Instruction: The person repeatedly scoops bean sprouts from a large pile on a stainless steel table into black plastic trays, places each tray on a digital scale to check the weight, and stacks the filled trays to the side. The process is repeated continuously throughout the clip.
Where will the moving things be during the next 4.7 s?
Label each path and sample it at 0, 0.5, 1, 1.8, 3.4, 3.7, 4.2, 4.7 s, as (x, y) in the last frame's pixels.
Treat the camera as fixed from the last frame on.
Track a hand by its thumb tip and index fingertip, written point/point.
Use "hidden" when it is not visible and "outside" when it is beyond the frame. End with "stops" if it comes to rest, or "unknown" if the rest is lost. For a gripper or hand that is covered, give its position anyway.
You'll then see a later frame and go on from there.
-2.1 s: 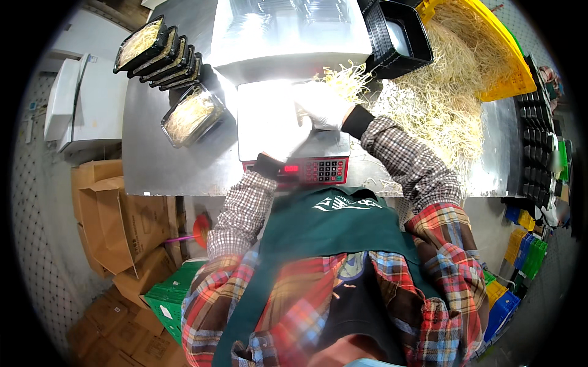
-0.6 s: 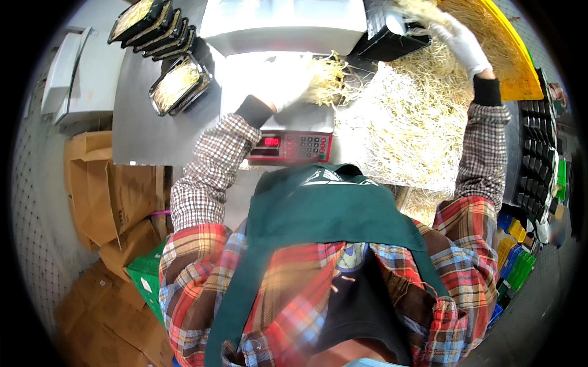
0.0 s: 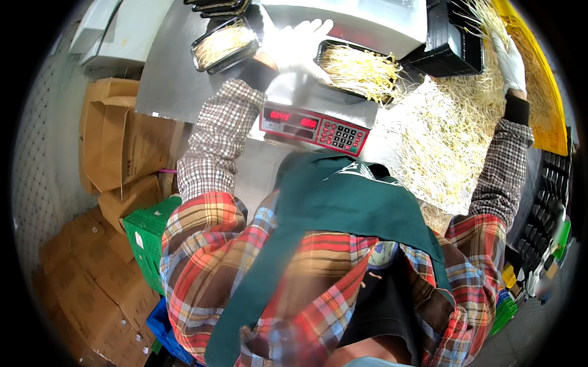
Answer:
small tuft of bean sprouts: (485, 18) (458, 38) stops
left hand: (324, 78)/(328, 23) (364, 92)/(372, 54) (369, 90)/(375, 55) (374, 94)/(382, 51) (350, 88)/(365, 53) (349, 84)/(365, 50) (358, 63)/(361, 48) outside
right hand: (491, 32)/(495, 27) (409, 71)/(415, 34) (412, 81)/(409, 75) (379, 96)/(400, 56) (367, 83)/(371, 54) (376, 82)/(372, 51) (367, 61)/(366, 56) (427, 98)/(431, 88)

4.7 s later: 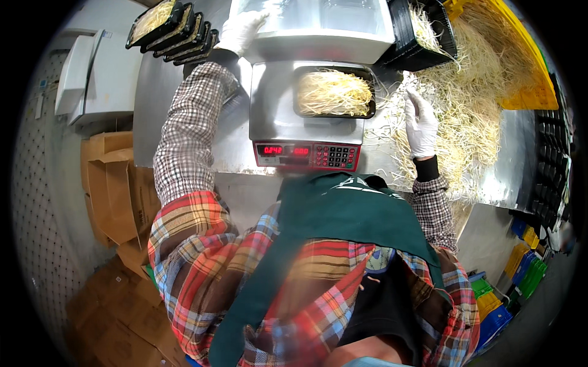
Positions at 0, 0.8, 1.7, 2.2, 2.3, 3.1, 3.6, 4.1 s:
black plastic tray of bean sprouts: (334, 93) (334, 93) (337, 93) (332, 95) (331, 91) (253, 76) (206, 79) (191, 86)
clear plastic lid: hidden (324, 87) (337, 90) (331, 92) (331, 90) (256, 74) (206, 78) (191, 83)
left hand: (261, 19)/(263, 11) (303, 87)/(302, 62) (336, 87)/(336, 63) (304, 69)/(301, 65) (297, 68)/(298, 66) (231, 104)/(229, 102) (193, 75)/(177, 65) (261, 58)/(234, 39)
right hand: (407, 100)/(409, 90) (364, 73)/(365, 54) (362, 79)/(369, 75) (366, 89)/(370, 86) (365, 84)/(371, 77) (327, 62)/(327, 45) (361, 118)/(363, 105) (416, 196)/(446, 178)

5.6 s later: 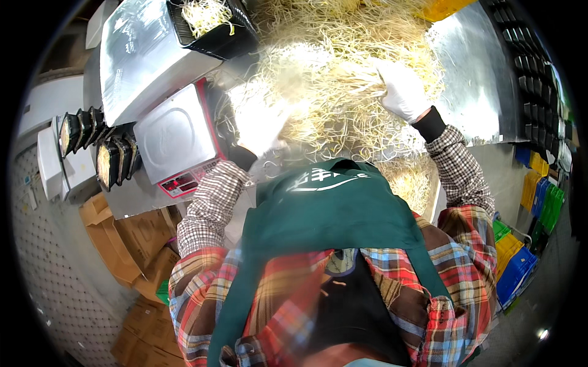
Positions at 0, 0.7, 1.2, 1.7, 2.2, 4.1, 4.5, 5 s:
black plastic tray: (208, 18) (208, 18) (208, 18) (208, 18) hidden (143, 44) (260, 85) (195, 122)
small tuft of bean sprouts: (206, 17) (206, 17) (206, 17) (206, 17) hidden (143, 43) hidden hidden
large bunch of bean sprouts: hidden (288, 97) (299, 109) (322, 62) (260, 101) (349, 61) (278, 68) (192, 118)
left hand: (285, 119)/(287, 102) (269, 110)/(264, 88) (271, 107)/(272, 99) (256, 129)/(256, 107) (278, 132)/(268, 128) unknown
right hand: (380, 87)/(366, 64) (317, 105)/(296, 70) (332, 91)/(311, 73) (339, 70)/(330, 45) (282, 112)/(272, 67) (376, 86)/(345, 28) (256, 76)/(258, 73) (184, 130)/(173, 116)

